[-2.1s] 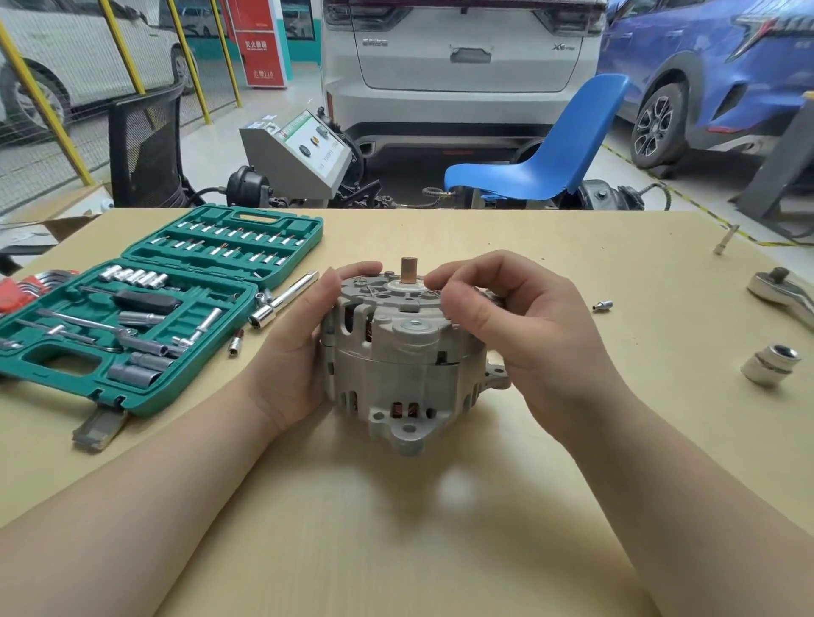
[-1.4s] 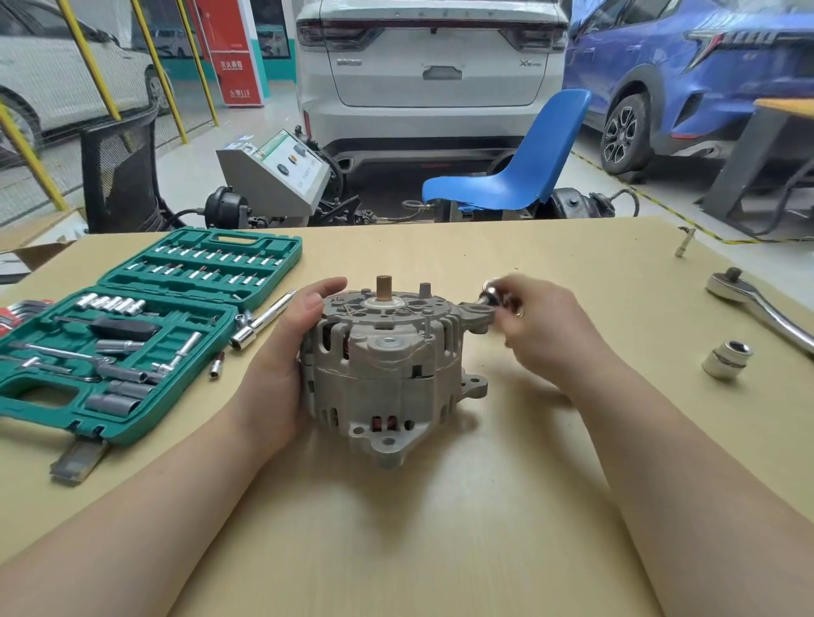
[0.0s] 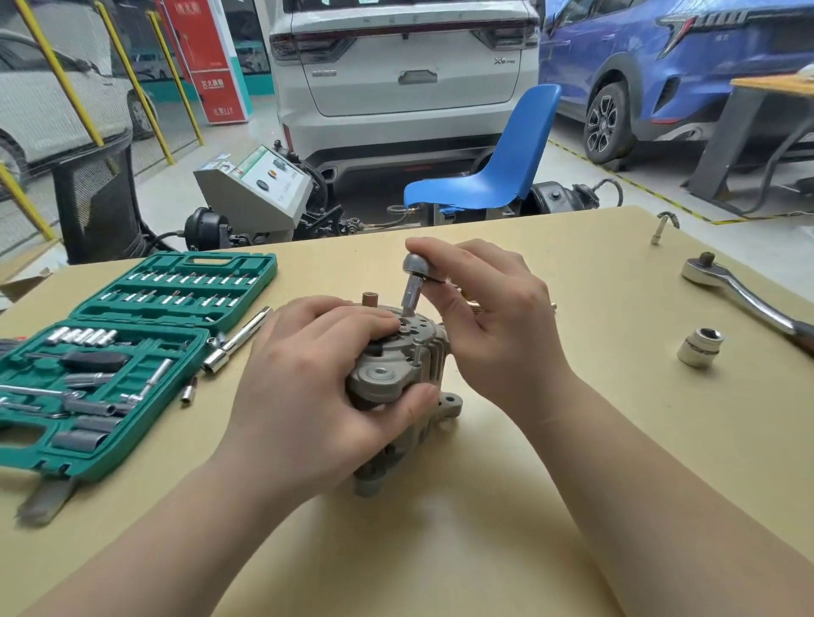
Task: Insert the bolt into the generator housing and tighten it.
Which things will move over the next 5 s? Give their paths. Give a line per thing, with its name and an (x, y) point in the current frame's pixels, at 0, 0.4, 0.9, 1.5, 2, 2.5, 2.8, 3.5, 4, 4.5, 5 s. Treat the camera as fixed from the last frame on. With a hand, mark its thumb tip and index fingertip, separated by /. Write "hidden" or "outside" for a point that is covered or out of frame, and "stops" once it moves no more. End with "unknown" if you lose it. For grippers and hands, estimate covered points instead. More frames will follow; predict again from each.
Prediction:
gray metal generator (alternator): (392, 379) (357, 377) (346, 384) (356, 375) (356, 379) (353, 375) (322, 364) (292, 381) (287, 384) (281, 394) (242, 383)
small green-handled ratchet wrench: (435, 275) (429, 282) (393, 314) (479, 257) (472, 317) (487, 330) (497, 338) (519, 357) stops
left hand: (429, 394)/(399, 331) (357, 384)/(370, 325) (358, 383)/(366, 335) (383, 307)/(380, 300) (383, 300)/(378, 299) (384, 300)/(385, 301) (326, 290)/(337, 292) (269, 321)/(271, 315) (278, 302)/(300, 286) (254, 319)/(281, 288) (183, 334)/(219, 292)
right hand: (438, 279)/(422, 244) (427, 289)/(415, 249) (398, 309)/(385, 273) (462, 261)/(466, 231) (468, 317)/(460, 307) (411, 391)/(402, 338) (428, 419)/(400, 328) (343, 436)/(351, 314) (328, 457)/(359, 306) (314, 478)/(333, 342) (280, 443)/(308, 327)

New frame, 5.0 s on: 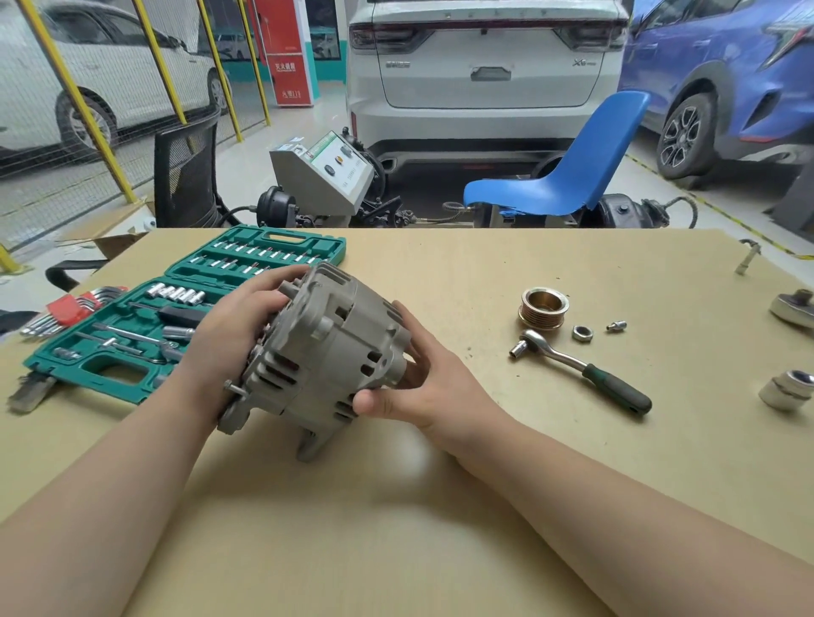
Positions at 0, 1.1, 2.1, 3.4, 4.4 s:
gray metal generator (alternator): (324, 356) (364, 352) (393, 345) (363, 360) (302, 355)
left hand: (280, 304)/(313, 269) (319, 289)/(348, 292) (345, 299)/(363, 290) (417, 281)/(421, 295) (325, 245)/(338, 271)
right hand: (356, 416)/(383, 312) (393, 373)/(386, 321) (427, 352)/(408, 313) (383, 419)/(395, 327) (316, 405)/(373, 292)

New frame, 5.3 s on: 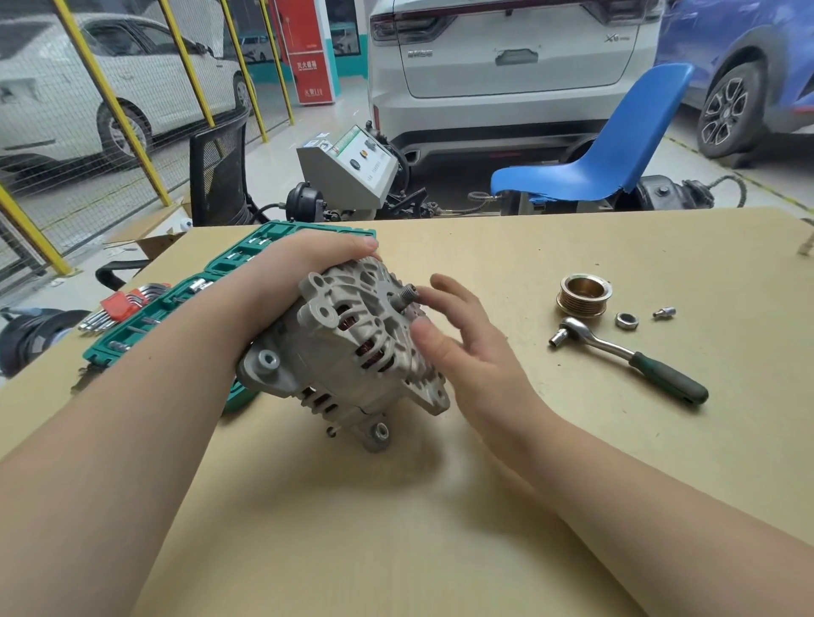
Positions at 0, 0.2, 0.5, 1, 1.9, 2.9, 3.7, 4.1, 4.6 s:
gray metal generator (alternator): (346, 346) (354, 346) (368, 345) (371, 347) (416, 348) (451, 333) (462, 325) (451, 352) (467, 345)
left hand: (374, 248)/(374, 273) (389, 239)/(377, 264) (409, 240)/(391, 268) (418, 248)/(396, 269) (485, 212)/(454, 256) (384, 268)/(433, 287) (399, 260)/(428, 255) (376, 275)/(409, 278) (409, 278)/(424, 269)
right hand: (409, 329)/(403, 293) (425, 302)/(413, 296) (432, 303)/(429, 304) (438, 302)/(437, 311) (485, 296)/(469, 261) (516, 259)/(497, 249) (509, 286)/(494, 284) (500, 307)/(486, 306) (529, 303)/(522, 282)

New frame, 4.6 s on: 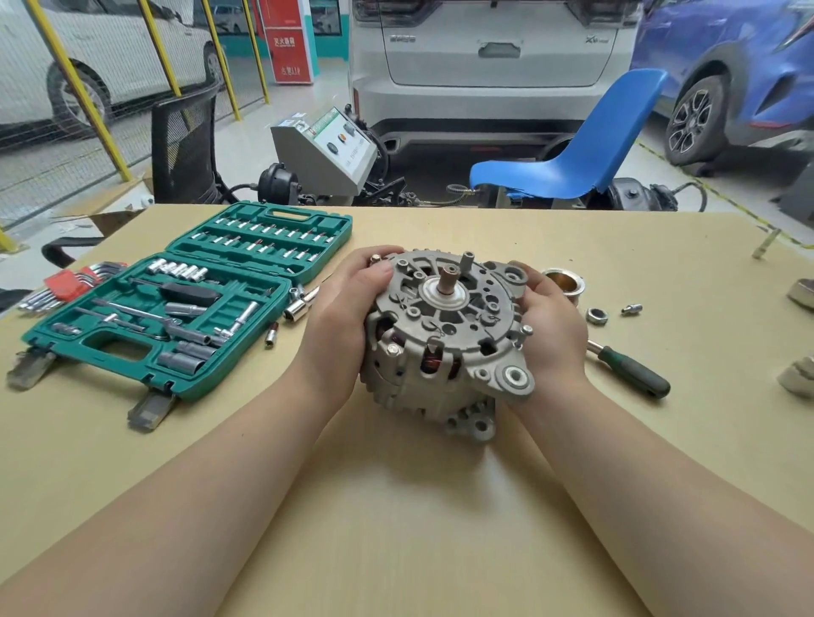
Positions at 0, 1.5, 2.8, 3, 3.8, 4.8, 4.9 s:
gray metal generator (alternator): (443, 336) (427, 318) (443, 292) (436, 280) (435, 274) stops
small green-handled ratchet wrench: (607, 355) (607, 355) (562, 306) (523, 262) (466, 308) (474, 308) (474, 307)
left hand: (385, 264)/(401, 257) (369, 255)/(391, 240) (434, 328)/(424, 283) (427, 319)/(417, 301) (435, 321)/(433, 306) (436, 318)/(436, 310) (441, 319)/(438, 310)
right hand: (505, 295)/(500, 273) (565, 278)/(558, 282) (538, 247)/(538, 210) (508, 263)/(511, 223) (466, 300)/(445, 270) (464, 301)/(456, 291) (468, 301)/(456, 291)

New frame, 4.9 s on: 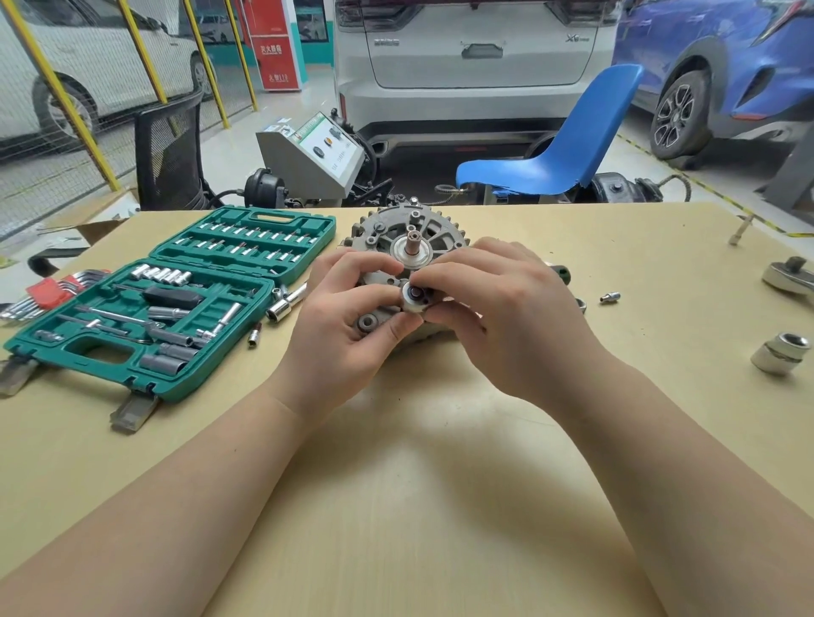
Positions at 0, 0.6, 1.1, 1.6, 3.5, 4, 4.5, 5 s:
gray metal generator (alternator): (407, 265) (408, 268) (400, 256) (389, 254) stops
small green-handled ratchet wrench: (439, 294) (450, 383) (330, 271) (386, 214) (328, 272) (331, 312) (335, 332) (334, 256)
left hand: (416, 311)/(413, 302) (415, 305)/(426, 300) (419, 309)/(421, 291) (426, 311)/(420, 304) (421, 313)/(423, 321) (420, 299)/(418, 311) (415, 300)/(407, 314) (425, 308)/(420, 309)
right hand: (439, 291)/(428, 282) (450, 321)/(396, 294) (373, 305)/(406, 280) (385, 258)/(436, 268) (387, 286)/(402, 293) (391, 303)/(390, 304) (393, 315)/(378, 308) (379, 295)/(397, 283)

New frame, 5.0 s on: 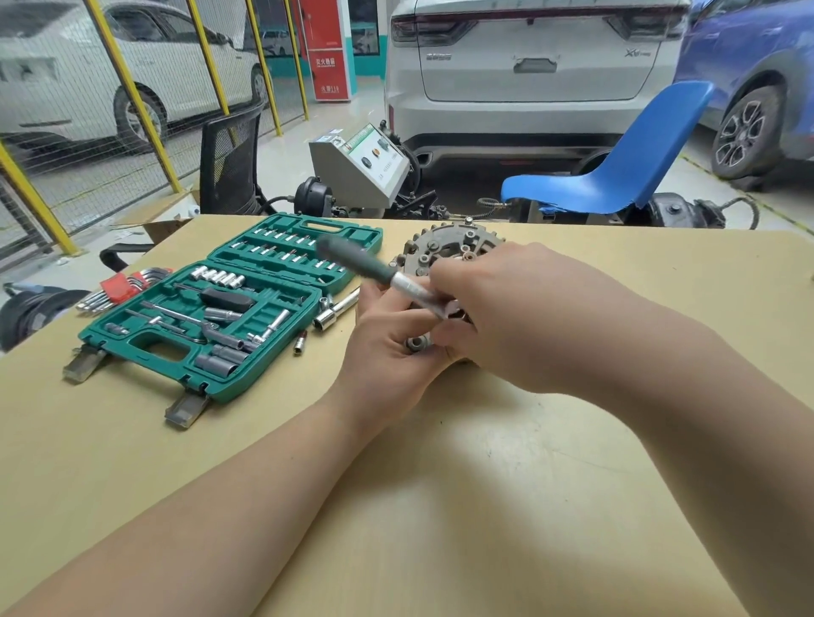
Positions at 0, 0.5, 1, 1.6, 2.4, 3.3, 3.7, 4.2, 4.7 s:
small green-handled ratchet wrench: (394, 277) (436, 248) (396, 386) (402, 367) (401, 271) (384, 338) (380, 305) (399, 272) (403, 267)
left hand: (478, 333)/(473, 333) (481, 332)/(478, 324) (474, 332)/(463, 344) (481, 315)/(474, 339) (478, 331)/(473, 329) (465, 334)/(463, 352) (472, 323)/(466, 330) (467, 337)/(465, 331) (473, 346)/(473, 331)
right hand: (433, 318)/(454, 307) (446, 283)/(493, 290) (440, 338)/(441, 321) (441, 335)/(434, 323) (435, 310)/(479, 309) (434, 325)/(440, 317) (434, 321)/(450, 306) (429, 310)/(461, 299) (425, 301)/(462, 294)

